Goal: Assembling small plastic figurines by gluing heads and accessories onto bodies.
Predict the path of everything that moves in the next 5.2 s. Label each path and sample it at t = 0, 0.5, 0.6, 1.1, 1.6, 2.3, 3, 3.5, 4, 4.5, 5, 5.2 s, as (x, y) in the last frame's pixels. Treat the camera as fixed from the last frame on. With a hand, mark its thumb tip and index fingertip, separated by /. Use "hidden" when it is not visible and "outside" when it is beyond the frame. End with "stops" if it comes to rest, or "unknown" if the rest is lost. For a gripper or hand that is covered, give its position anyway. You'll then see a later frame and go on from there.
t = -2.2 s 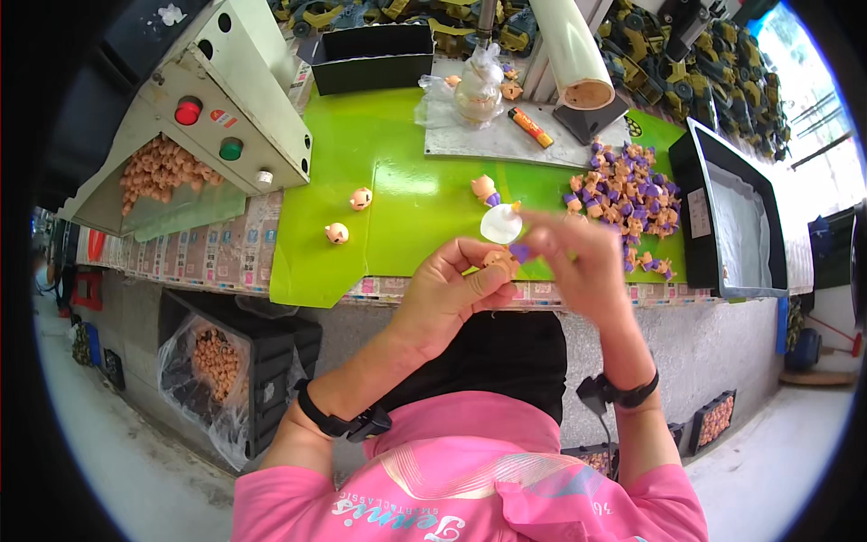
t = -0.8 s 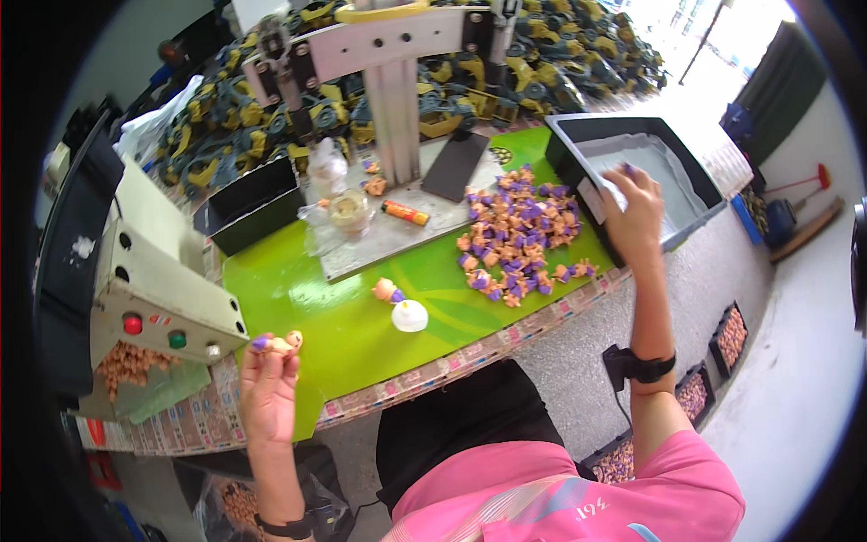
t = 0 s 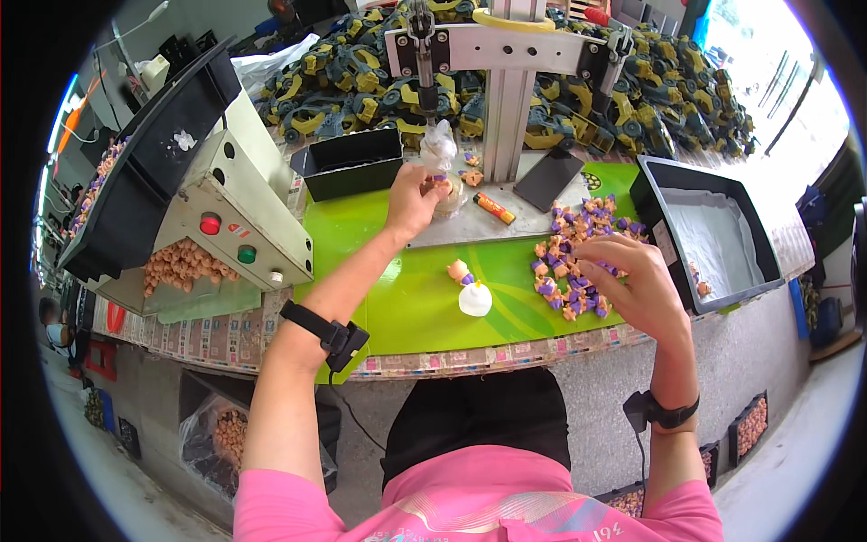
white glue bottle with yellow tip: (474, 299) (474, 299) (474, 299) (474, 299) (474, 299) (515, 318) (510, 322) (520, 324) (507, 321) (501, 322) stops
white tube press lever: hidden hidden outside (444, 128) (491, 151) stops
peach figurine head: (355, 292) (355, 292) (355, 292) (355, 292) (369, 284) (441, 310) (448, 315) (444, 315) (431, 314) stops
peach figurine head: (336, 323) (336, 323) (336, 323) (336, 323) (369, 334) (422, 349) (426, 353) (423, 354) (414, 354) stops
left hand: (447, 190)/(437, 177) (449, 190)/(437, 185) (456, 189)/(445, 183) (422, 232)/(416, 200) (377, 295)/(367, 265) (424, 311)/(441, 300) (436, 318)/(449, 304) (436, 321)/(442, 303) (426, 320)/(429, 303) stops
right hand: (588, 264)/(585, 252) (408, 31)/outside (397, 1)/outside (445, 200)/(432, 128) (495, 312)/(504, 272) (492, 332)/(518, 301) (492, 335)/(513, 306) (501, 334)/(524, 311) (494, 327)/(512, 308) (489, 329)/(508, 309) stops

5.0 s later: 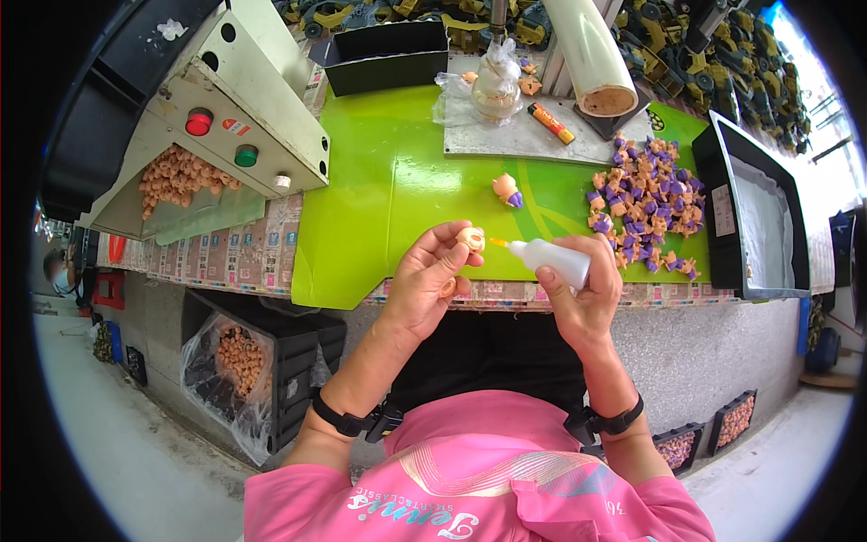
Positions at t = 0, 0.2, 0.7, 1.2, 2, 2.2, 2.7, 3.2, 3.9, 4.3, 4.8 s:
white glue bottle with yellow tip: (553, 260) (553, 267) (498, 224) (501, 217) stops
assembled peach and purple figurine: hidden hidden hidden hidden hidden hidden hidden (489, 92) (755, 258) hidden hidden
peach figurine head: (470, 240) (467, 238) (494, 232) (511, 254) (522, 298) (523, 294) (470, 259) (361, 205) (433, 78) (488, 80) (503, 73)
peach figurine head: (446, 289) (443, 289) (456, 288) (470, 305) (485, 330) (485, 326) (432, 304) (356, 263) (391, 134) hidden hidden
purple and peach figurine body: hidden hidden hidden hidden (537, 292) (539, 290) (468, 226) (375, 199) (410, 97) (482, 88) (500, 84)
left hand: (462, 245)/(468, 227) (459, 246)/(463, 226) (442, 247)/(451, 222) (449, 253)/(475, 244) (497, 283)/(517, 275) (499, 284)/(516, 278) (439, 242)/(458, 241) (375, 217)/(386, 201) (416, 113)/(420, 104) (493, 98)/(486, 93) (501, 99)/(490, 87)
right hand: (537, 267)/(560, 245) (537, 272)/(562, 250) (492, 241)/(507, 211) (601, 233)/(600, 208) (539, 302)/(537, 279) (541, 298)/(538, 280) outside (524, 67)/(521, 40) (753, 252)/(758, 249) (677, 147)/(676, 136) unknown

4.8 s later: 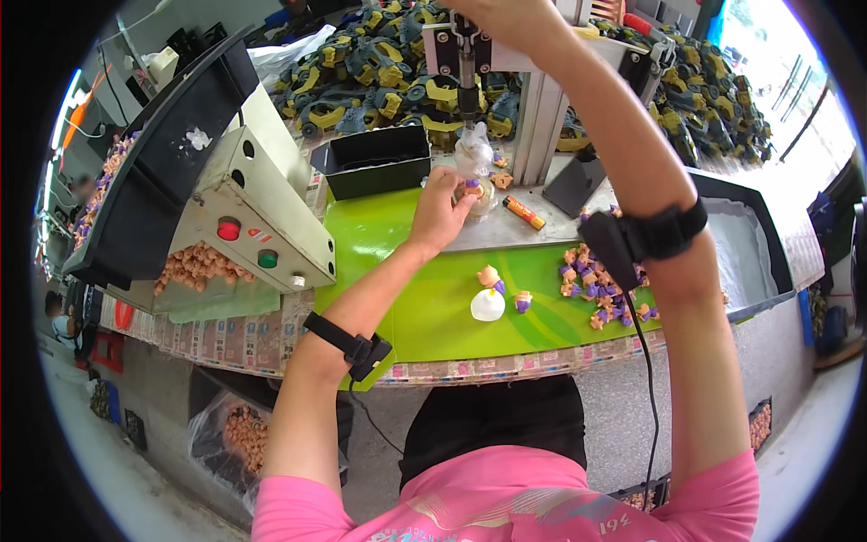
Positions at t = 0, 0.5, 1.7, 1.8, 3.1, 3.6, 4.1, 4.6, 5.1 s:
white glue bottle with yellow tip: (488, 305) (488, 305) (525, 333) (524, 333) (485, 309) (466, 297) stops
white tube press lever: hidden (493, 108) (523, 163) stops
peach figurine head: hidden hidden (467, 323) (466, 323) (444, 318) (436, 332) (463, 337) (480, 342) (488, 349)
purple and peach figurine body: (523, 301) (523, 301) (523, 301) (523, 301) hidden (513, 302) (515, 304) (508, 336) (503, 337)
left hand: (473, 198)/(463, 188) (457, 208)/(449, 192) (455, 328)/(464, 307) (455, 327)/(464, 307) (444, 332)/(434, 309) (429, 342)/(429, 319) (452, 345)/(458, 323) (468, 346)/(477, 325) (484, 358)/(485, 335)
right hand: outside (446, 211)/(451, 168) (506, 347)/(530, 317) (504, 348)/(529, 317) (480, 324)/(494, 298) (523, 310)/(516, 289) (524, 314)/(512, 297) (505, 343)/(501, 323) (500, 344)/(500, 325)

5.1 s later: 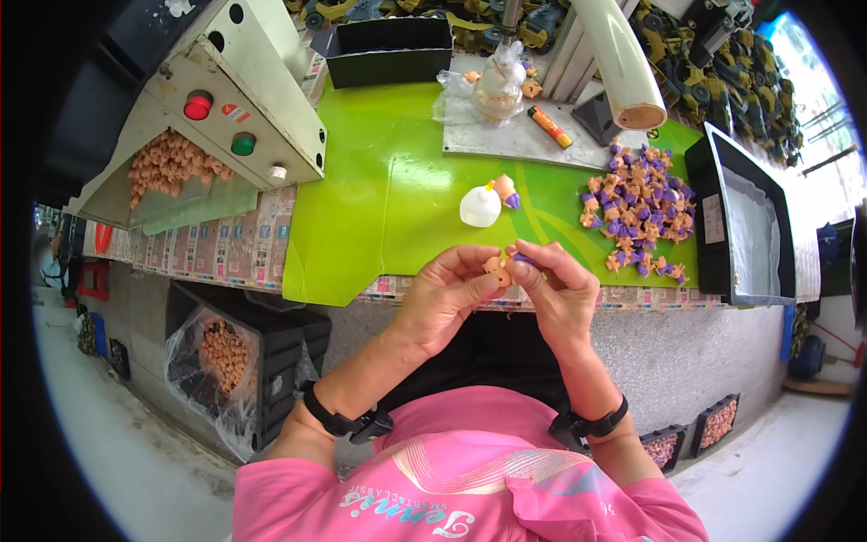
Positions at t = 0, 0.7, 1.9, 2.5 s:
peach figurine head: (497, 271) (476, 246) (384, 162) (495, 86)
purple and peach figurine body: (518, 259) (486, 226) (379, 142) hidden
left hand: (491, 280)/(496, 253) (468, 254)/(469, 232) (373, 167)/(383, 152) (502, 85)/(496, 82)
right hand: (513, 267)/(516, 244) (548, 166)/(544, 139) (571, 147)/(583, 128) (735, 238)/(747, 232)

